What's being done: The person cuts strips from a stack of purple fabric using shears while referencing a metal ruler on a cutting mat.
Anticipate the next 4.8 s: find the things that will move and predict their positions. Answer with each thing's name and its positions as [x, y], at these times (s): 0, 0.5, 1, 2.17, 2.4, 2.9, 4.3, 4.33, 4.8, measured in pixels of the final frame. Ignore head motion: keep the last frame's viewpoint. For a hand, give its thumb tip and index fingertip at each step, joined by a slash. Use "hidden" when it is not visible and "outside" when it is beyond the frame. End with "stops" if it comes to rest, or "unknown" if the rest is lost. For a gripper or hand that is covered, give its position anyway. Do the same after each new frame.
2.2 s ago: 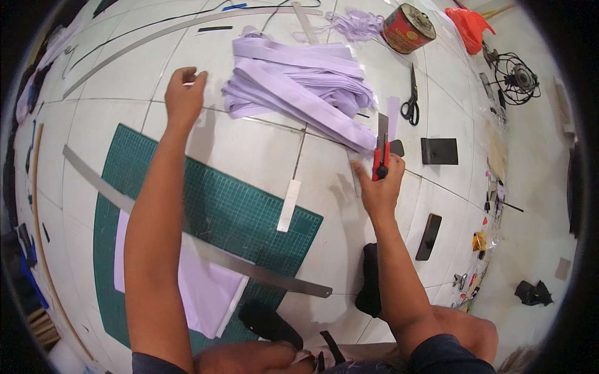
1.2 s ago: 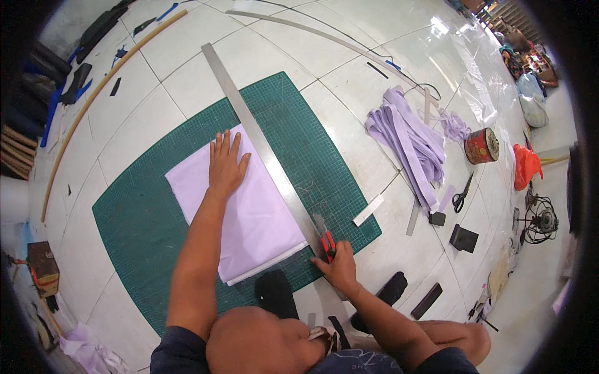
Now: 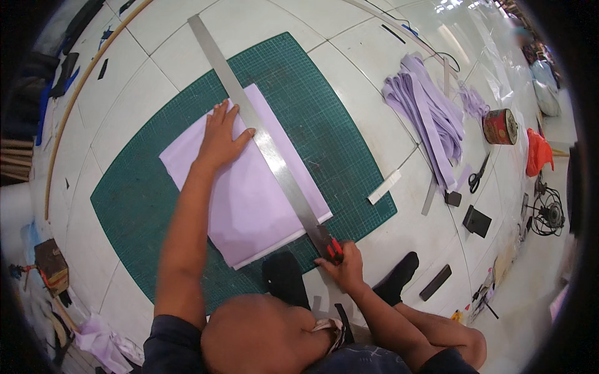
red utility knife: [332, 246] [402, 177] [377, 187] [368, 186] [369, 185] [361, 122] [302, 67] [303, 66] [380, 170]
long steel ruler: [265, 142] [273, 153] [275, 157] [276, 156] [276, 156] [265, 141] [255, 121] [256, 121] [273, 154]
small white measuring template: [385, 187] [383, 190] [342, 202] [337, 201] [338, 201] [316, 136] [268, 85] [269, 84] [339, 186]
left hand: [251, 131]/[235, 106] [259, 151]/[238, 101] [258, 150]/[238, 101] [259, 150]/[237, 101] [259, 151]/[237, 101] [249, 119]/[239, 106] [248, 126]/[242, 111] [248, 125]/[242, 110] [247, 119]/[238, 103]
right hand: [326, 256]/[340, 249] [388, 180]/[396, 176] [356, 196]/[364, 190] [350, 194]/[358, 190] [351, 194]/[358, 190] [338, 130]/[344, 130] [287, 80]/[295, 82] [289, 79]/[296, 81] [358, 178]/[362, 178]

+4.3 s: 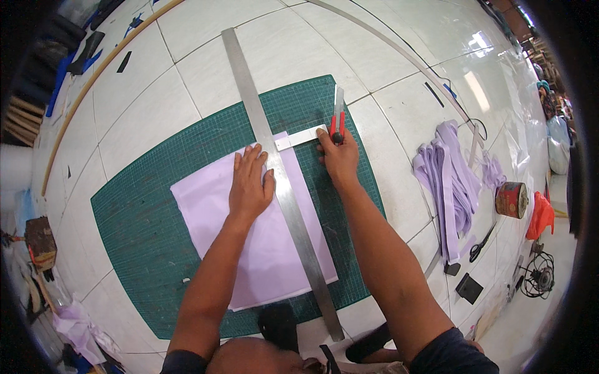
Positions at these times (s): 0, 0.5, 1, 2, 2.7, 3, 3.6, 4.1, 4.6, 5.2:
red utility knife: [338, 119] [391, 241] [378, 252] [378, 248] [353, 227] [311, 190] [283, 150] [317, 240] [341, 298] [291, 179]
long steel ruler: [280, 177] [297, 227] [303, 239] [303, 237] [294, 226] stops
small white measuring template: [300, 137] [352, 262] [348, 277] [350, 275] [378, 281] stops
left hand: [269, 172]/[265, 154] [269, 165]/[262, 146] [276, 207]/[259, 141] [278, 209]/[260, 142] [280, 212]/[263, 154] [288, 226]/[268, 160] [289, 229]/[278, 163] [288, 227]/[270, 158] [291, 227]/[273, 158] [280, 200]/[270, 157]
right hand: [321, 131]/[327, 132] [369, 246]/[372, 243] [359, 258]/[364, 253] [360, 257]/[365, 251] [344, 239]/[352, 234] [306, 209]/[319, 205] [276, 164]/[291, 163] [314, 260]/[326, 252] [341, 315]/[352, 310] [288, 199]/[300, 195]

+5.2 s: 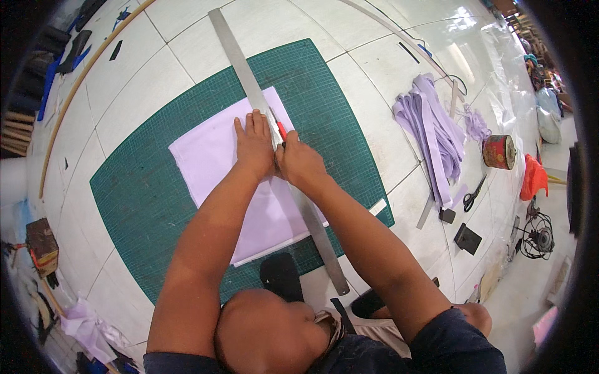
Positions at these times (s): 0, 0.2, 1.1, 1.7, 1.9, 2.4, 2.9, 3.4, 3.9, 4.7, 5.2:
red utility knife: [281, 129] [283, 128] [333, 242] [311, 158] [286, 135] [284, 129] [333, 244] [340, 215] [291, 148] [291, 142] [341, 251]
right hand: [280, 147]/[290, 144] [282, 147]/[292, 143] [333, 257]/[342, 253] [311, 177]/[321, 174] [284, 154]/[296, 150] [281, 149]/[295, 144] [331, 259]/[342, 253] [338, 239]/[350, 230] [291, 173]/[301, 165] [295, 166]/[300, 156] [348, 272]/[353, 264]

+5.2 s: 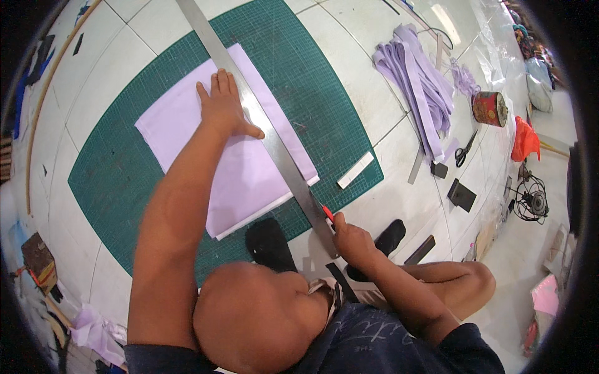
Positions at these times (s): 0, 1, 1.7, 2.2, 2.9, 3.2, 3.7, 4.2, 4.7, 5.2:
red utility knife: [328, 212] [233, 58] [237, 57] [242, 74] [235, 57] [232, 58] [276, 120] [235, 61] [236, 61] [276, 124]
right hand: [338, 234]/[342, 225] [231, 75]/[245, 72] [237, 77]/[253, 72] [250, 94]/[257, 88] [229, 74]/[248, 73] [226, 72]/[244, 70] [290, 141]/[296, 133] [233, 79]/[248, 75] [233, 77]/[248, 74] [285, 143]/[292, 138]

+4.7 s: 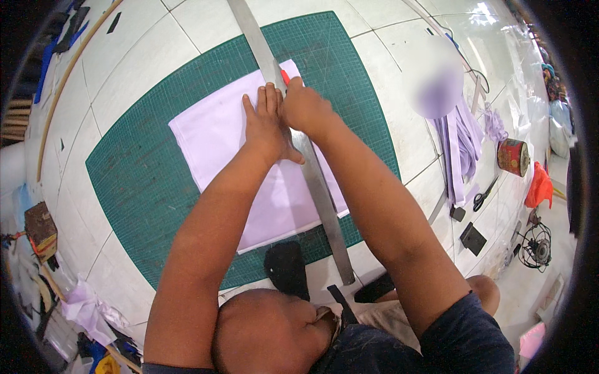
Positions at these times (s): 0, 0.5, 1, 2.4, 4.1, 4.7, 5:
red utility knife: [285, 77] [316, 148] [358, 237] [466, 201] [448, 225] [455, 232] [438, 223]
purple fabric strip: [319, 154] [319, 154] [319, 154] [461, 149] [449, 145] stops
left hand: [296, 161]/[279, 93] [294, 160]/[273, 88] [290, 159]/[269, 87] [477, 93]/[469, 85] [242, 279]/[238, 277] [246, 281]/[239, 277] [252, 281]/[244, 277]
right hand: [280, 94]/[294, 92] [322, 170]/[329, 165] [357, 260]/[369, 251] [445, 201]/[458, 206] [444, 228]/[437, 228] [451, 233]/[450, 230] [436, 236]/[446, 225]

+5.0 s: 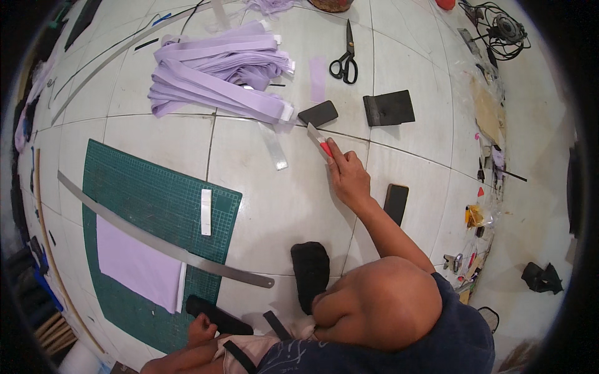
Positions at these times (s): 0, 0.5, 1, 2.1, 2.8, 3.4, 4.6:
red utility knife: [323, 145] [308, 159] [198, 191] [217, 262] [222, 266] [220, 226] [198, 199]
long steel ruler: [152, 242] [152, 242] [152, 242] [129, 232] [127, 228] [149, 227] [150, 228]
small white measuring template: [206, 212] [206, 212] [206, 212] [206, 212] [206, 212] [206, 212] [191, 232]
left hand: [213, 325]/[207, 324] [219, 320]/[213, 322] [134, 250]/[114, 237] [123, 238]/[111, 227] [129, 236]/[107, 219] [133, 233]/[108, 216] [135, 233]/[104, 213]
right hand: [336, 158]/[338, 136] [303, 174]/[306, 147] [205, 214]/[206, 194] [217, 278]/[219, 261] [224, 276]/[224, 262] [212, 241]/[224, 229] [190, 220]/[199, 206]

